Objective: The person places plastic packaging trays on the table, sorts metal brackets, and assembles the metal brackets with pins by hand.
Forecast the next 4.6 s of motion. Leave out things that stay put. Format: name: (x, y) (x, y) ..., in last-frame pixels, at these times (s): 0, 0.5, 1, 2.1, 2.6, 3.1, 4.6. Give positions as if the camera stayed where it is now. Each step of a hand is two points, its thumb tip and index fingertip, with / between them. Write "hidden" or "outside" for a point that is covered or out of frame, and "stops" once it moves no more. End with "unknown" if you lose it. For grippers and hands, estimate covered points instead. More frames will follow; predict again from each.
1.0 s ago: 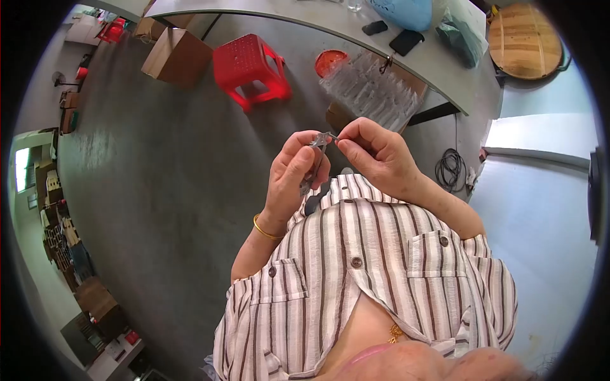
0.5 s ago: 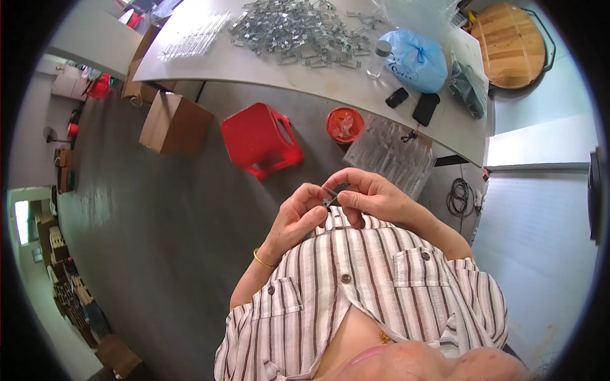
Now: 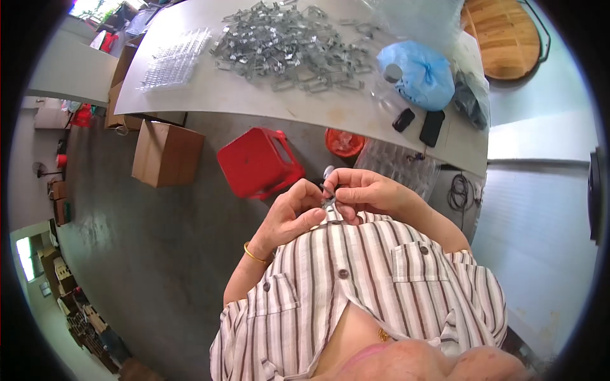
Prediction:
metal bracket: (327, 203) (321, 145) (314, 83) (319, 39) (272, 76) (224, 86) (205, 96)
small dark metal pin: (334, 163) (335, 117) (335, 72) hidden (289, 74) (246, 78) hidden
left hand: (324, 211)/(322, 200) (317, 181)/(320, 178) (307, 60)/(322, 72) (310, 26)/(328, 33) (263, 60)/(271, 72) (221, 82)/(223, 90) (203, 94)/(204, 102)
right hand: (338, 189)/(330, 194) (334, 135)/(335, 145) (342, 80)/(340, 79) (324, 58)/(322, 58) (290, 79)/(292, 77) (245, 85)/(246, 84) (222, 81)/(224, 84)

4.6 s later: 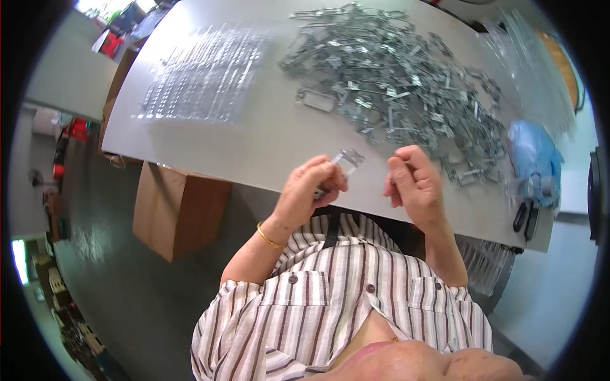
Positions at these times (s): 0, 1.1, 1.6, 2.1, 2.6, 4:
metal bracket: (337, 171) (375, 166) (358, 182) (361, 166) (363, 172) (342, 144)
small dark metal pin: hidden (397, 165) (375, 177) (381, 167) (380, 174) (346, 181)
left hand: (330, 165)/(334, 184) (373, 167)/(369, 179) (351, 187)/(349, 192) (355, 164)/(353, 180) (361, 174)/(357, 182) (344, 159)/(344, 156)
right hand: (392, 163)/(391, 166) (402, 173)/(402, 168) (380, 168)/(370, 177) (386, 172)/(384, 172) (383, 180)/(382, 182) (353, 185)/(351, 180)

